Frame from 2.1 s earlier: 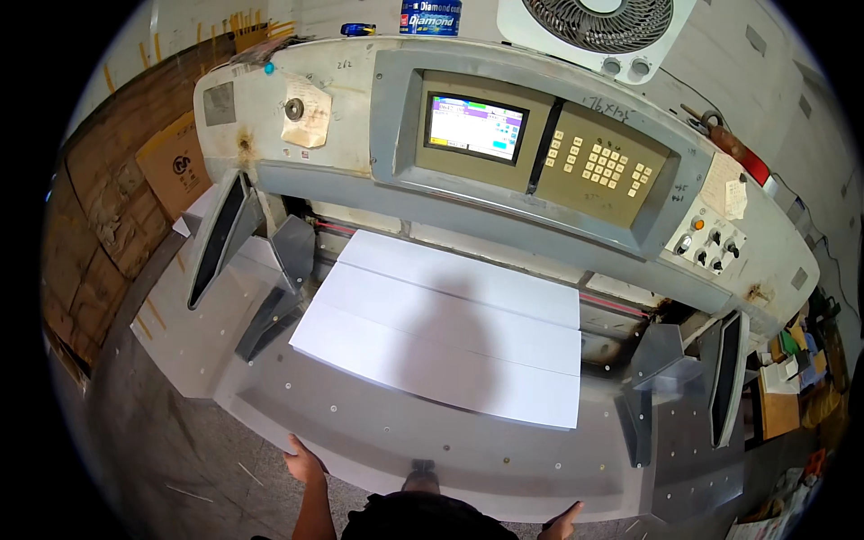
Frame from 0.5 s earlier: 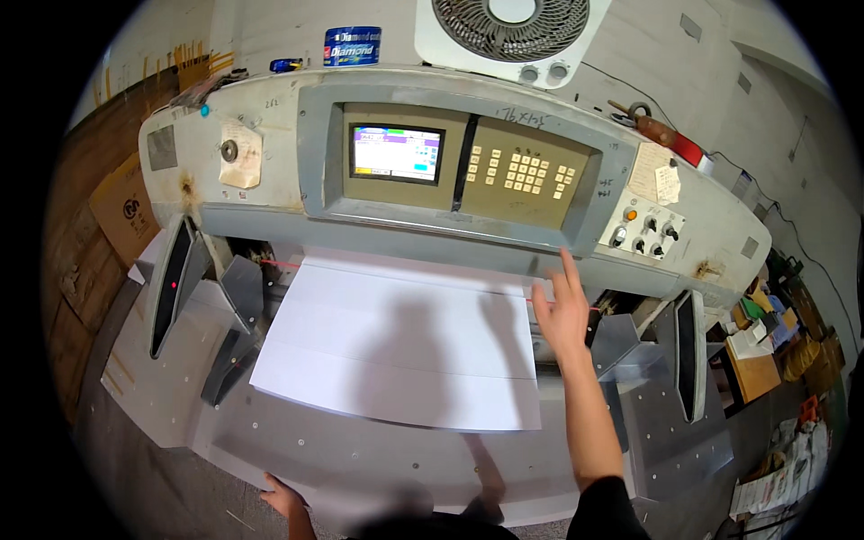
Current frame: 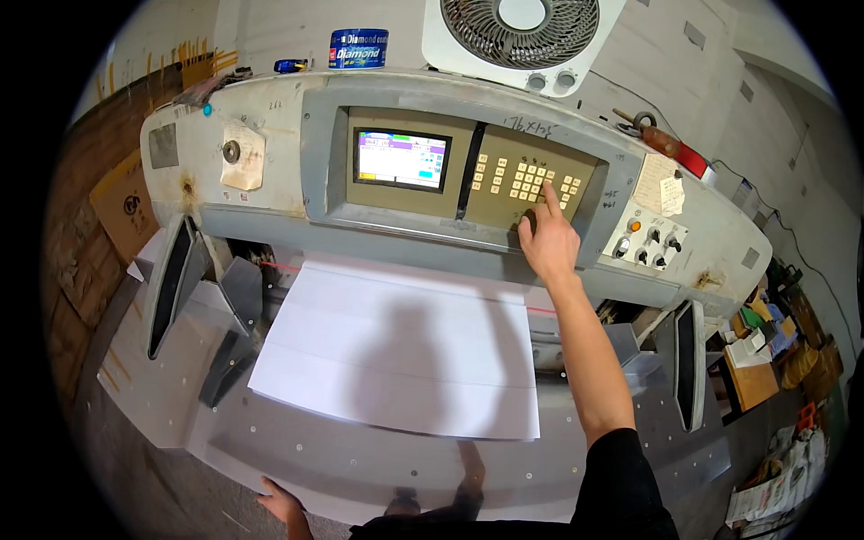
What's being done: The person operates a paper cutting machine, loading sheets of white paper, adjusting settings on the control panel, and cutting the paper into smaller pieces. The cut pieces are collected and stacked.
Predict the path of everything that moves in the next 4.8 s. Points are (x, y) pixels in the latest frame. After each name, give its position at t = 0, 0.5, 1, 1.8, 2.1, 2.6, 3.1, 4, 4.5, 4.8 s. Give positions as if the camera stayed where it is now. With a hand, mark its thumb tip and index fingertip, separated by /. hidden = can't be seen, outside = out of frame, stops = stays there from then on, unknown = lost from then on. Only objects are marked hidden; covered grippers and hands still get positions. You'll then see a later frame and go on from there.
right hand: (530, 220)/(539, 217) (516, 219)/(525, 212) (538, 244)/(544, 237) (473, 494)/(478, 496) (536, 507)/(530, 514) (564, 509)/(556, 515) (563, 507)/(548, 513) (556, 511)/(549, 515) (555, 510)/(554, 514) (554, 509)/(556, 513)

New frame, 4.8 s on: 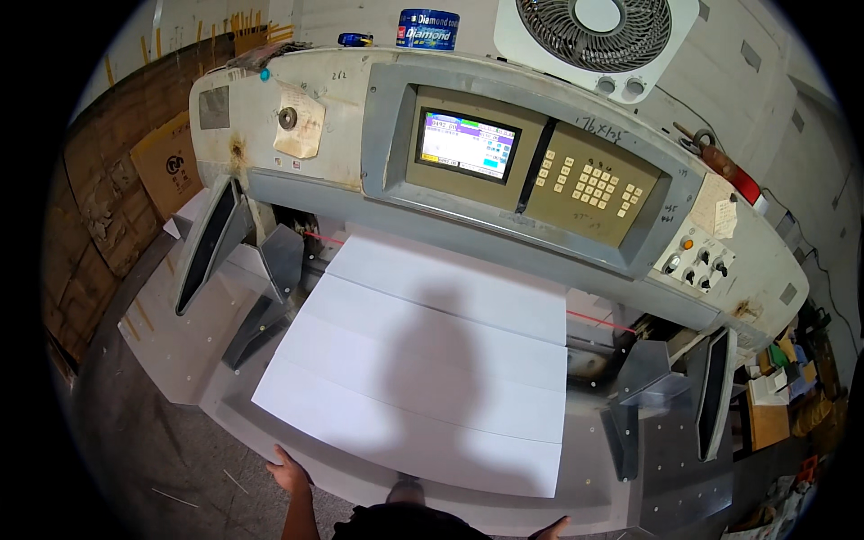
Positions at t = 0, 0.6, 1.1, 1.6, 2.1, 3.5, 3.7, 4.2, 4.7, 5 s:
right hand: (558, 518)/(558, 522) (554, 533)/(555, 527) (557, 522)/(551, 531) (556, 522)/(550, 529) (557, 522)/(556, 526) (597, 260)/(605, 252) (591, 229)/(599, 221) (572, 211)/(581, 205) (571, 242)/(578, 237) (595, 248)/(602, 242)

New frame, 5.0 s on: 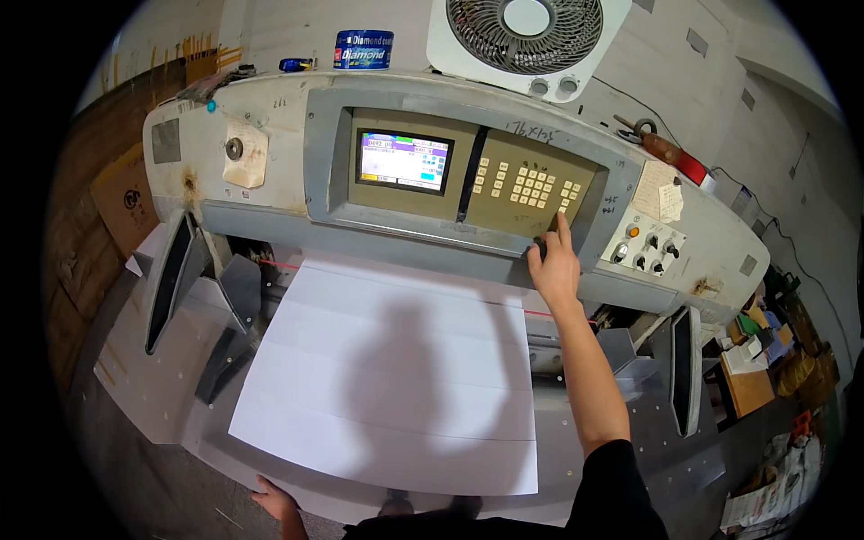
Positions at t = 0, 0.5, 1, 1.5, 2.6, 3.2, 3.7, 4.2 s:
white paper strip stack: (379, 456) (379, 456) (379, 472) (353, 506) (172, 386) (198, 329) (188, 316) (188, 316)
white paper strip stack: (390, 404) (390, 404) (390, 404) (390, 404) (390, 404) (390, 404) (390, 404) (392, 474)
left hand: (257, 475)/(260, 488) (249, 472)/(232, 477) (229, 437)/(226, 431) (213, 476)/(218, 472) (118, 340)/(124, 337) (138, 297)/(144, 300) (135, 346)/(140, 349) (233, 429)/(235, 419)
right hand: (539, 247)/(546, 240) (557, 385)/(558, 392) (546, 487)/(545, 485) (530, 526)/(529, 525) (204, 429)/(205, 431) (204, 350)/(204, 348) (215, 432)/(215, 432) (543, 483)/(554, 484)

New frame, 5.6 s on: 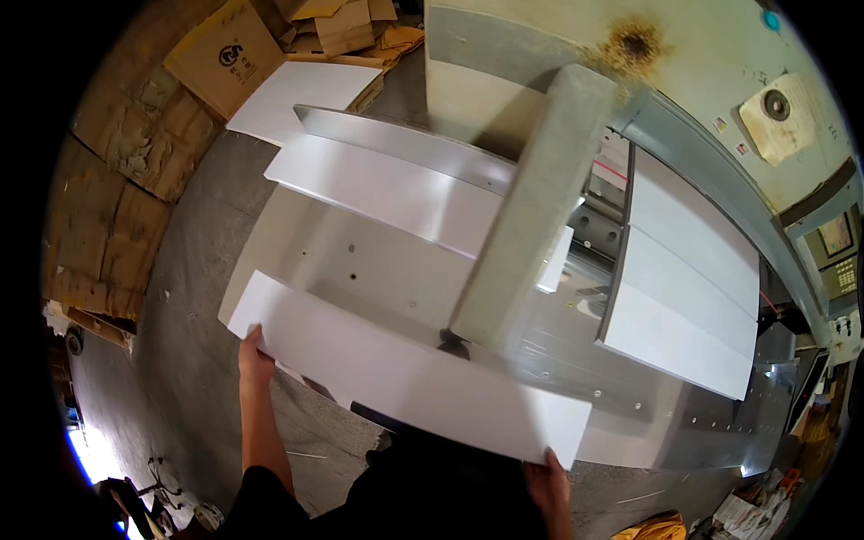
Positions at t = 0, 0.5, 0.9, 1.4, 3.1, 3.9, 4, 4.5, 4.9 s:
white paper strip stack: (402, 377) (359, 253) (361, 254) (379, 258) stops
white paper strip stack: (679, 340) (679, 340) (679, 340) (679, 340) (381, 399) (358, 329) (357, 331) (375, 343) (375, 343)
left hand: (257, 326)/(263, 317) (258, 221)/(264, 222) (248, 230)/(255, 228) (504, 408)/(505, 400) (241, 351)/(245, 344) (230, 268)/(237, 264) (225, 274)/(231, 271) (567, 360)/(568, 349) (564, 257)/(556, 247)
right hand: (552, 452)/(547, 441) (524, 354)/(518, 342) (523, 356)/(509, 355) (642, 429)/(635, 428) (540, 464)/(535, 459) (496, 417)/(486, 417) (500, 422)/(489, 421) (683, 412)/(681, 410) (742, 355)/(742, 354)

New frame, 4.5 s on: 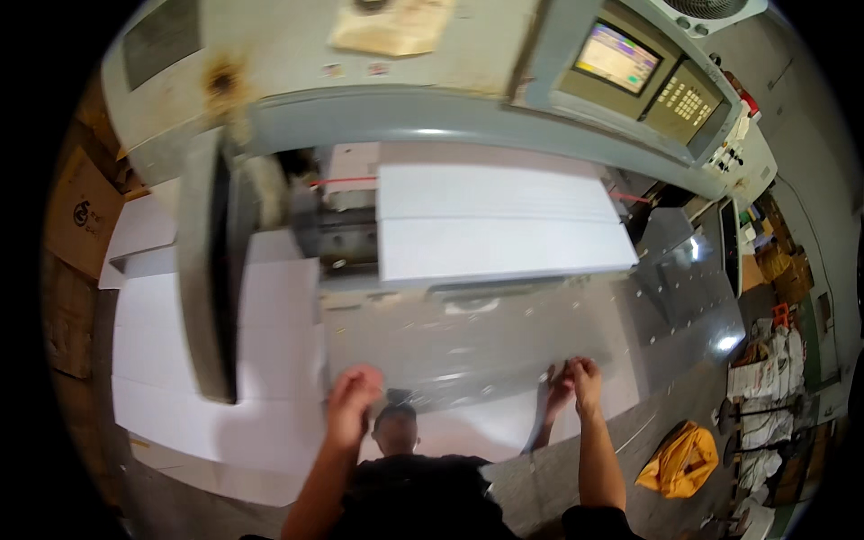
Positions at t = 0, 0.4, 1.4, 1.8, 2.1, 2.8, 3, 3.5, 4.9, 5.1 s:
white paper strip stack: (510, 247) (524, 246) (647, 395) (702, 344) (708, 303) (701, 263) (703, 263) (710, 261) (687, 263) (687, 263)
left hand: (362, 383)/(363, 371) (351, 283)/(342, 277) (528, 483)/(508, 471) (635, 366)/(625, 362) (665, 324)/(659, 325) (665, 278)/(658, 288) (669, 276)/(659, 286) (631, 316)/(627, 316) (446, 347)/(443, 342) (418, 455)/(402, 467)
right hand: (577, 361)/(574, 359) (629, 263)/(629, 262) (678, 383)/(666, 383) (716, 352)/(711, 351) (713, 309)/(708, 311) (706, 269)/(700, 278) (710, 269)/(703, 280) (697, 277)/(692, 282) (657, 383)/(650, 387) (659, 372)/(645, 374)

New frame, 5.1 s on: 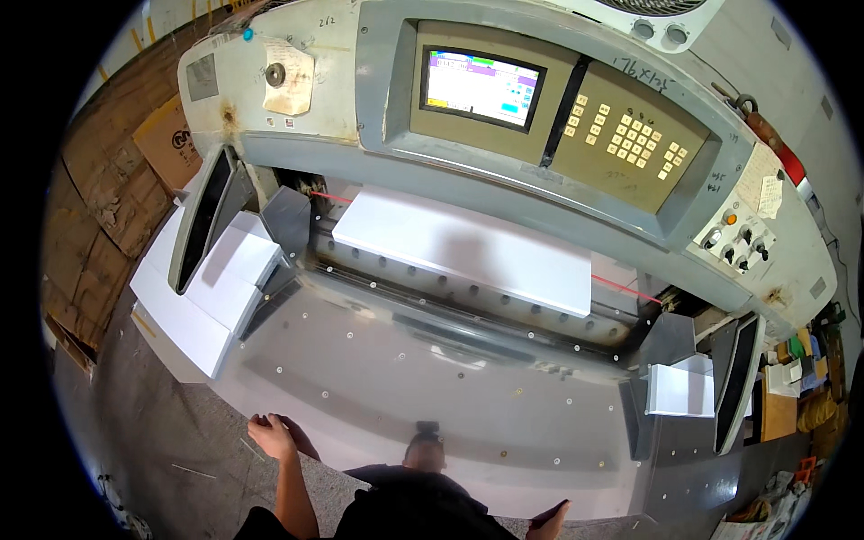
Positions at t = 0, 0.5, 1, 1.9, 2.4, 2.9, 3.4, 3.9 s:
left hand: (270, 413)/(257, 413) (279, 418)/(281, 436) (280, 419)/(277, 437) stops
right hand: (568, 501)/(553, 495) (574, 496)/(558, 492) (574, 497)/(557, 494) (569, 496)/(552, 501) (574, 496)/(552, 504) (573, 497)/(555, 507) (620, 397)/(626, 391) (626, 195)/(636, 185)

